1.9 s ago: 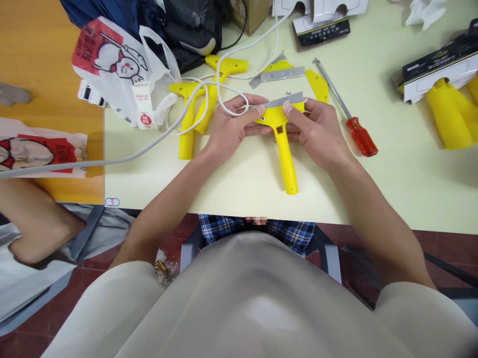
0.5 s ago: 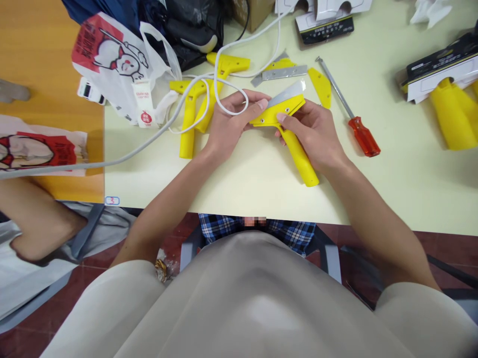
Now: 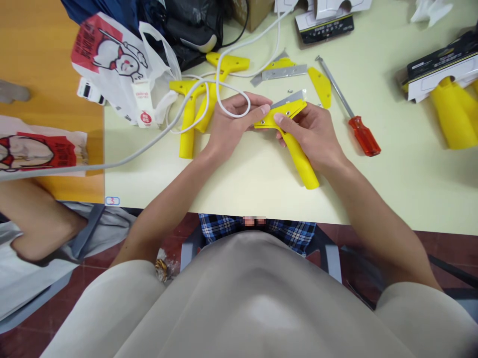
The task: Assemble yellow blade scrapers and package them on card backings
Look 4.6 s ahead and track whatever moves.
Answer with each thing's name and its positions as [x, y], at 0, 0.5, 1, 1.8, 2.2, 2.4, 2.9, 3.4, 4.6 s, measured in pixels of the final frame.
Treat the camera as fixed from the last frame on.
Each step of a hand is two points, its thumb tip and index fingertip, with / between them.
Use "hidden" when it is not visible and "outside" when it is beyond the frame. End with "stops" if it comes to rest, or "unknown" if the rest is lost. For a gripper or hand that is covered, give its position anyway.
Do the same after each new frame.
yellow blade scraper: [289, 136] [286, 138] [286, 138] [286, 139] [288, 140] [289, 139] [312, 116] [337, 76] [305, 78]
left hand: [272, 108]/[270, 106] [270, 102]/[266, 105] [275, 108]/[269, 112] [273, 113]/[272, 106] [276, 116]/[279, 110] [276, 114]/[283, 108] [300, 127]/[320, 86] [356, 116]/[345, 59] [327, 67]/[324, 40]
right hand: [270, 110]/[276, 118] [266, 116]/[272, 120] [269, 112]/[274, 121] [269, 118]/[272, 117] [272, 111]/[275, 116] [274, 109]/[277, 115] [339, 63]/[305, 69] [359, 56]/[325, 55] unknown

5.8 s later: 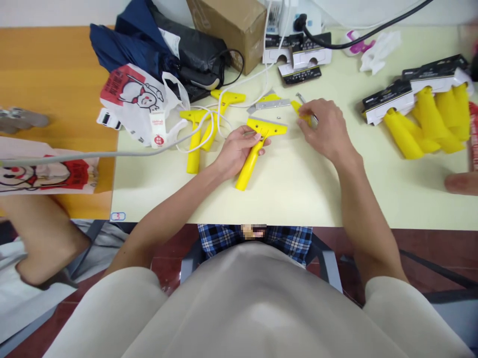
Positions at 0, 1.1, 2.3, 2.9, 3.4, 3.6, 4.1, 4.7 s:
yellow blade scraper: [258, 146] [261, 156] [264, 159] [263, 161] stops
small metal screw: [279, 118] hidden [269, 136] hidden hidden hidden hidden hidden
left hand: [265, 135]/[257, 132] [269, 143]/[259, 140] [274, 145]/[264, 140] [276, 147]/[265, 142] [281, 149]/[267, 141] [282, 150]/[269, 141] [281, 147]/[268, 139] [282, 151]/[268, 142]
right hand: [297, 116]/[296, 113] [278, 118]/[282, 126] [274, 134]/[268, 141] [269, 135]/[266, 141] [269, 140]/[272, 142] [267, 144]/[274, 141] [273, 137]/[273, 142] [274, 143]/[276, 144]

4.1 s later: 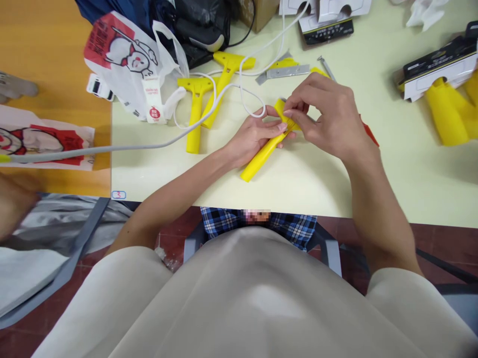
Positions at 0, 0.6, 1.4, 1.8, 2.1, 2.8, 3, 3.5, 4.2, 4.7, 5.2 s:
right hand: [287, 110]/[285, 119] [287, 118]/[290, 121] [285, 115]/[290, 120] [288, 115]/[290, 120] [288, 115]/[290, 121] [289, 109]/[290, 118] [286, 114]/[284, 120] [285, 109]/[285, 118] [287, 112]/[290, 115] [296, 90]/[294, 103] [330, 57]/[326, 67]

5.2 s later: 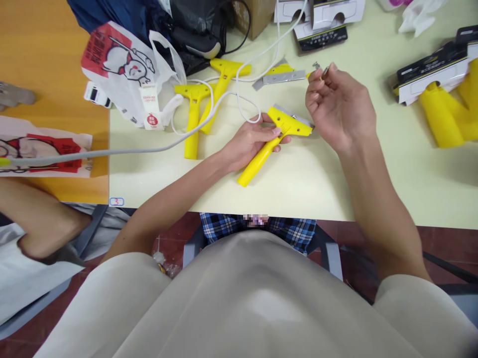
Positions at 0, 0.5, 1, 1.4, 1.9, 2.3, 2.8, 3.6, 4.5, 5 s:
small metal screw: [324, 73] [318, 63] [278, 112] [279, 112] hidden hidden hidden hidden hidden hidden
right hand: [325, 63]/[321, 71] [325, 65]/[322, 66] [279, 109]/[278, 118] [279, 109]/[278, 117] [286, 102]/[281, 103] [284, 111]/[280, 113] [281, 116]/[273, 121] [286, 114]/[280, 121] [286, 108]/[283, 119] [289, 110]/[280, 114]

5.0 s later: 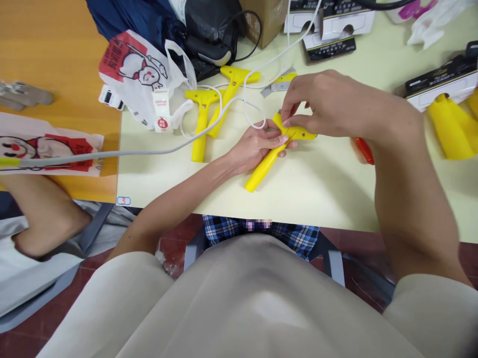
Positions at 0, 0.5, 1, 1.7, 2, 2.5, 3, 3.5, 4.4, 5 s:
yellow blade scraper: [277, 150] [277, 150] [277, 150] [278, 149] [278, 150] [276, 148] [277, 144] [272, 137] stops
small metal screw: hidden hidden hidden hidden hidden [284, 122] [282, 119] [274, 113] stops
left hand: [299, 137]/[277, 129] [298, 137]/[279, 131] [298, 136]/[277, 131] [299, 136]/[278, 128] [297, 136]/[277, 129] [295, 134]/[278, 126] [293, 131]/[278, 124] [282, 123]/[270, 116] [284, 127]/[274, 122] [289, 126]/[271, 119]
right hand: [296, 119]/[287, 122] [289, 128]/[291, 126] [295, 121]/[289, 126] [295, 121]/[289, 125] [295, 123]/[289, 119] [298, 120]/[295, 115] [317, 112]/[311, 110] [305, 124]/[297, 119] [296, 135]/[295, 128] [304, 121]/[295, 118]

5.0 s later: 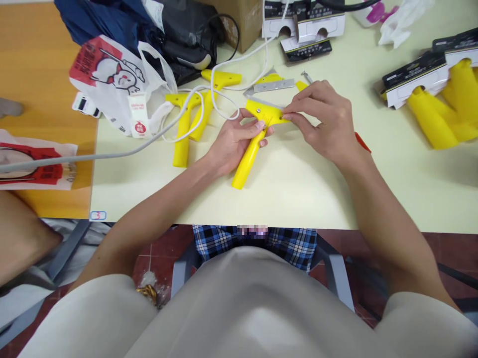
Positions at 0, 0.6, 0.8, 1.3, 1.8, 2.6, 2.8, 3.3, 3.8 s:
left hand: [271, 121]/[253, 117] [267, 124]/[258, 119] [266, 123]/[257, 117] [270, 124]/[259, 120] [266, 124]/[263, 119] [268, 131]/[260, 119] [268, 131]/[262, 118] [266, 126]/[259, 120] [262, 120]/[250, 114]
right hand: [287, 116]/[279, 115] [282, 123]/[283, 115] [279, 123]/[283, 117] [278, 132]/[288, 107] [280, 126]/[284, 113] [279, 130]/[280, 115] [278, 132]/[280, 115] [275, 127]/[278, 116] [306, 125]/[323, 117]

